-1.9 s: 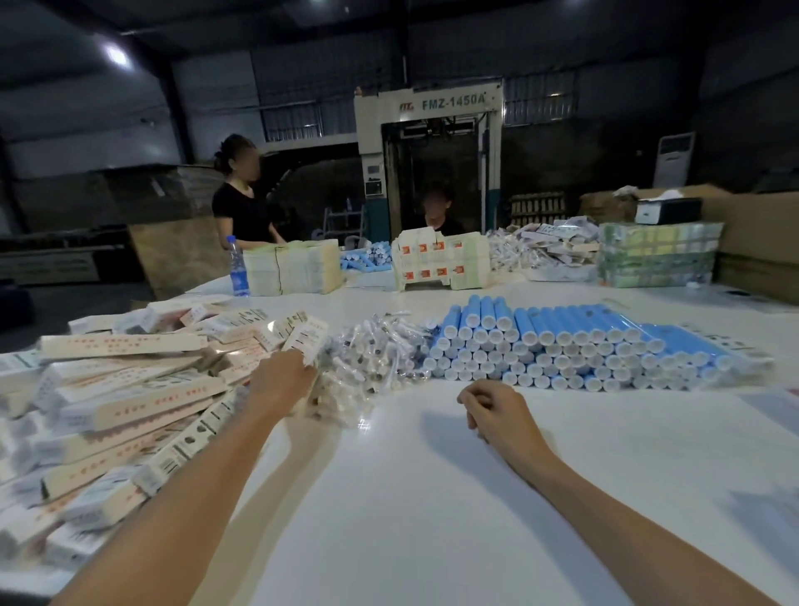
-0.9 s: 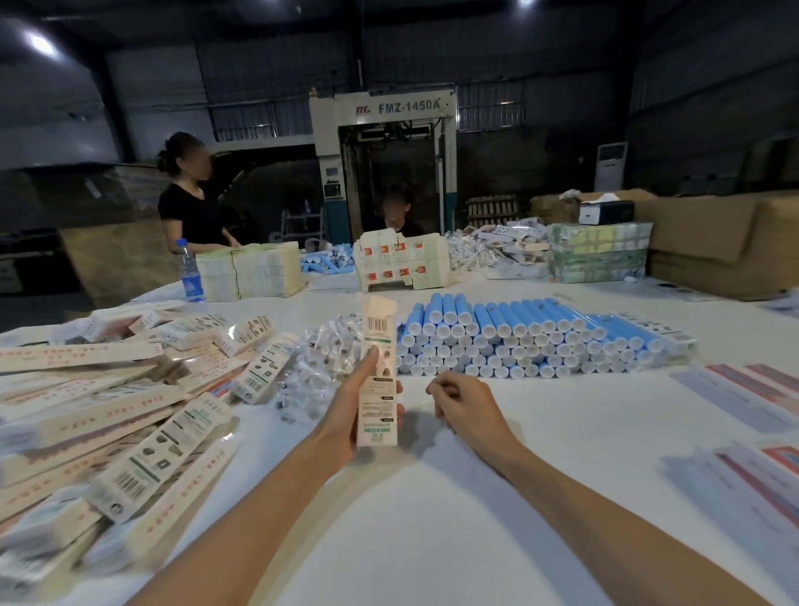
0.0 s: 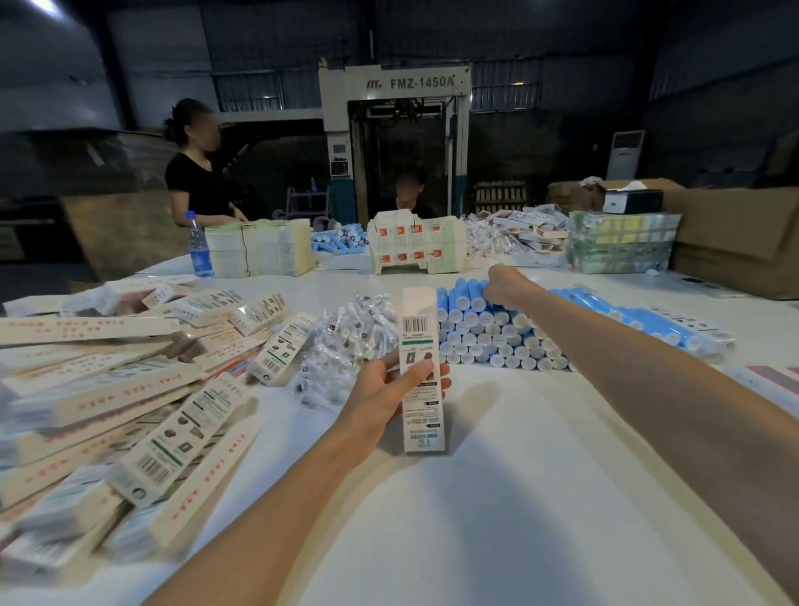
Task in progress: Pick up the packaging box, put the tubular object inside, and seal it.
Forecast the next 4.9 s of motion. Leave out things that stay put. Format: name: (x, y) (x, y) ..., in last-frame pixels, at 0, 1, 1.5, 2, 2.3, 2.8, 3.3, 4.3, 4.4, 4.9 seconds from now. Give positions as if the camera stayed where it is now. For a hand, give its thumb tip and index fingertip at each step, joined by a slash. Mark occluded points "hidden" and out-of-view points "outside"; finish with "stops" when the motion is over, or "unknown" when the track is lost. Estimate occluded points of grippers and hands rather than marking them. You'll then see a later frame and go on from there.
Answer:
white printed packaging box: (421, 379) (427, 383) (361, 375) (346, 363) (359, 363) (396, 379) (407, 381) stops
blue tubular toothbrush handle: hidden (443, 271) (350, 304) (339, 292) (354, 294) hidden hidden hidden hidden hidden
plastic-wrapped brush head: hidden hidden hidden hidden (382, 342) (458, 242) (399, 289) hidden hidden hidden
left hand: (428, 362)/(425, 349) (442, 364)/(432, 341) (354, 348)/(349, 339) (347, 340)/(342, 327) (366, 348)/(363, 331) (405, 362)/(403, 349) (419, 361)/(416, 347) (427, 367)/(407, 316) (426, 369)/(406, 319) (424, 372)/(399, 321)
right hand: (493, 290)/(498, 285) (432, 275)/(442, 227) (426, 312)/(424, 299) (379, 382)/(360, 360) (383, 366)/(374, 365) (446, 240)/(465, 215) (397, 295)/(398, 285) (428, 331)/(416, 312) (427, 334)/(415, 317) (422, 298)/(416, 286)

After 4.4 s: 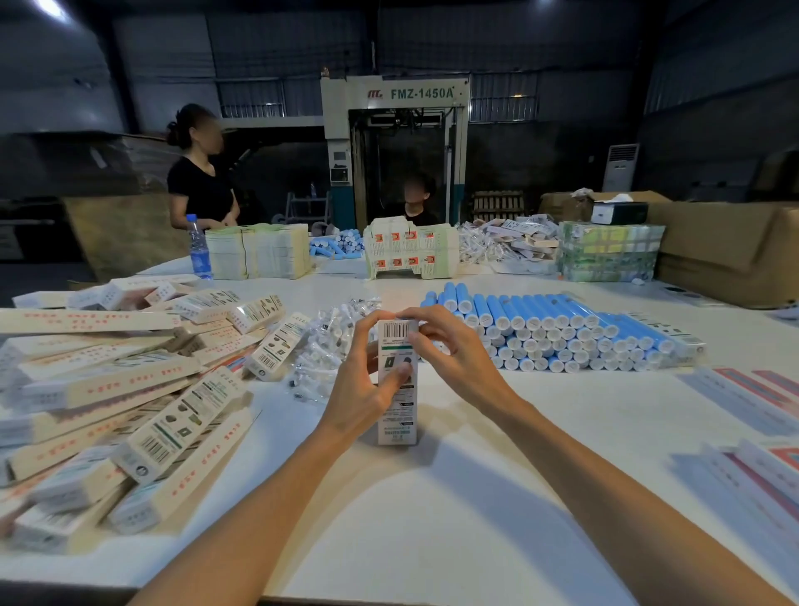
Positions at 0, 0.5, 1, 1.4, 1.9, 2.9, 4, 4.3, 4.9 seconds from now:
white printed packaging box: (397, 381) (391, 380) (392, 380) (393, 379) (392, 381) (392, 381) (394, 385) (394, 379) (475, 342)
left hand: (409, 364)/(392, 317) (407, 367)/(385, 319) (412, 365)/(384, 314) (416, 366)/(380, 311) (419, 367)/(373, 311) (413, 364)/(386, 308) (383, 325)/(385, 322) (372, 321)/(372, 317) (394, 370)/(401, 356)
right hand: (410, 331)/(400, 315) (406, 298)/(402, 287) (403, 303)/(396, 312) (401, 312)/(398, 311) (403, 312)/(397, 315) (402, 328)/(398, 317) (407, 328)/(397, 318) (405, 333)/(403, 308) (493, 342)/(489, 339)

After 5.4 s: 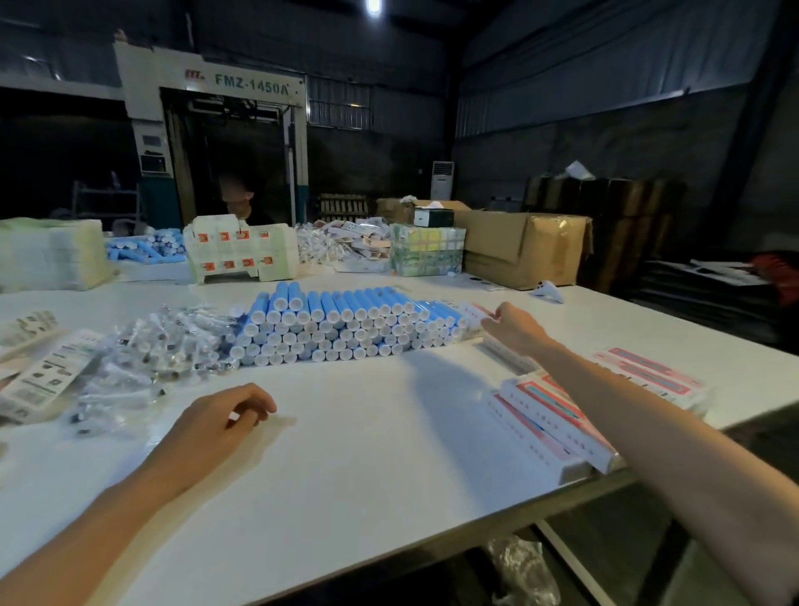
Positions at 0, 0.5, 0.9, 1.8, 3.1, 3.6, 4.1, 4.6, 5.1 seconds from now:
white printed packaging box: (499, 331) (480, 348) (467, 350) stops
white printed packaging box: outside outside outside outside (163, 373) (168, 368) (179, 375) (164, 385) (73, 383)
blue tubular toothbrush handle: hidden hidden hidden hidden (289, 287) (312, 255) (235, 251) hidden hidden
left hand: (248, 417)/(273, 408) (246, 419)/(270, 417) (249, 419)/(271, 424) outside (193, 354)/(185, 350) (215, 350)/(211, 343) (230, 356)/(218, 342) (217, 352)/(204, 344) (92, 355)/(80, 360)
right hand: (486, 320)/(497, 322) (485, 353)/(494, 341) (455, 304)/(459, 306) (244, 389)/(239, 397) (297, 290)/(301, 291) (315, 263)/(322, 262) (228, 247)/(256, 220) (209, 311)/(205, 302) (195, 382)/(181, 367)

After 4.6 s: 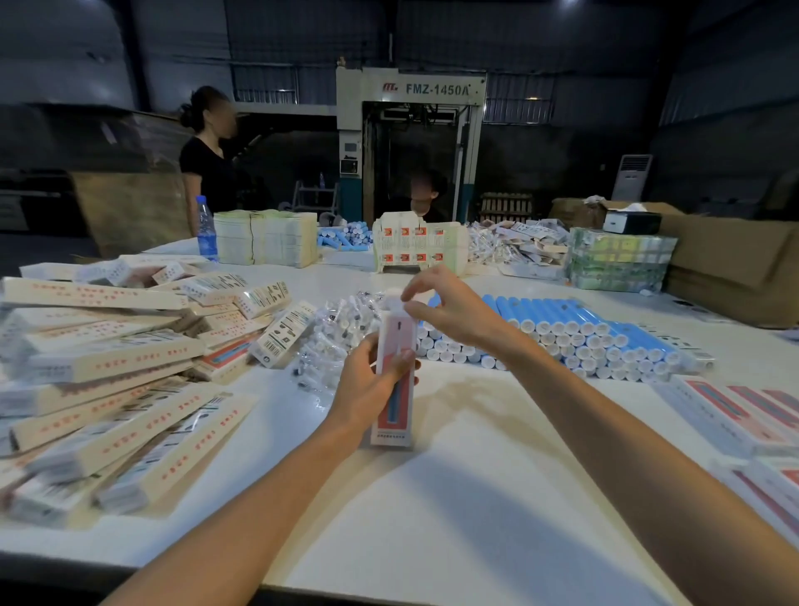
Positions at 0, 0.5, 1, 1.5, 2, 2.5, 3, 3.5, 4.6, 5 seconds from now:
white printed packaging box: (395, 377) (320, 355) (316, 354) (329, 352) (342, 353) (404, 377) (417, 385) stops
plastic-wrapped brush head: hidden hidden hidden hidden hidden (485, 275) (415, 285) hidden hidden hidden
left hand: (410, 344)/(398, 334) (316, 327)/(308, 329) (315, 329)/(302, 326) (332, 330)/(319, 324) (346, 330)/(335, 319) (419, 353)/(402, 339) (432, 361)/(413, 346) (429, 354)/(406, 331) (433, 359)/(415, 314) (435, 358)/(414, 311)
right hand: (406, 304)/(404, 295) (380, 365)/(370, 348) (354, 363)/(345, 355) (351, 349)/(348, 338) (350, 344)/(349, 352) (472, 277)/(484, 249) (414, 295)/(411, 264) (448, 317)/(447, 295) (431, 300)/(430, 289) (437, 306)/(423, 300)

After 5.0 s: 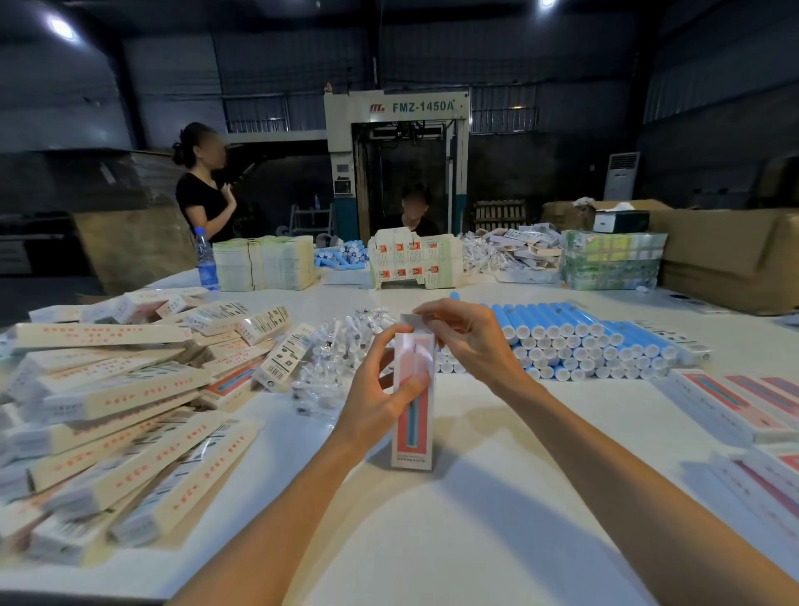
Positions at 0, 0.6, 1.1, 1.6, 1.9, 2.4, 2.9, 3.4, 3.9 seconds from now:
white printed packaging box: (413, 397) (413, 399) (412, 400) (411, 400) (412, 406) (478, 365) (673, 395) (674, 399) (687, 402)
left hand: (431, 370)/(408, 326) (431, 369)/(402, 325) (431, 369)/(401, 321) (427, 367)/(402, 331) (413, 368)/(376, 350) (413, 383)/(398, 366) (421, 397)/(425, 379) (421, 403)/(434, 394) (418, 403)/(435, 400)
right hand: (430, 320)/(417, 315) (423, 330)/(417, 324) (422, 331)/(411, 326) (422, 346)/(410, 327) (398, 375)/(407, 339) (489, 387)/(494, 356) (669, 394)/(677, 370) (675, 403)/(682, 383) (585, 346)/(585, 355)

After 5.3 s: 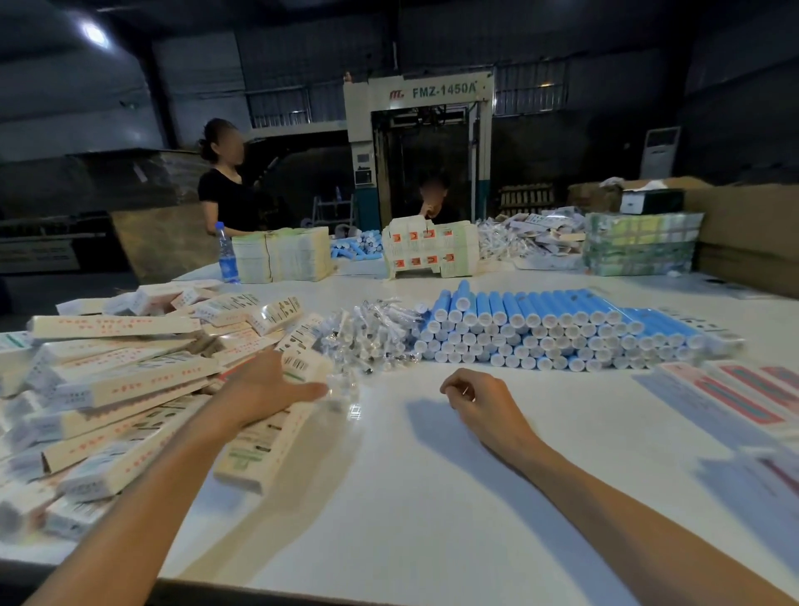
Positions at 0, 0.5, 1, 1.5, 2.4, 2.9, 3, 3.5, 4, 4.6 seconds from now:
white printed packaging box: (272, 422) (320, 370) (335, 364) (319, 371) (296, 371) (253, 370) (252, 370) (266, 367) (321, 389) (319, 399)
blue tubular toothbrush handle: hidden hidden (457, 300) (443, 253) hidden hidden hidden hidden hidden hidden
plastic-wrapped brush head: hidden hidden hidden hidden hidden hidden hidden (351, 367) (417, 265) (386, 316)
left hand: (331, 383)/(313, 366) (360, 331)/(352, 334) (379, 352)/(377, 338) (400, 352)/(383, 324) (326, 337)/(316, 327) (268, 339)/(260, 327) (265, 339)/(256, 328) (296, 335)/(291, 326) (410, 354)/(384, 333) (411, 353)/(390, 333)
right hand: (453, 390)/(443, 394) (474, 273)/(478, 275) (467, 288)/(474, 281) (439, 247)/(461, 220) (389, 309)/(385, 291) (323, 382)/(319, 369) (317, 381)/(315, 370) (367, 363)/(364, 354) (430, 261)/(434, 239) (380, 312)/(378, 310)

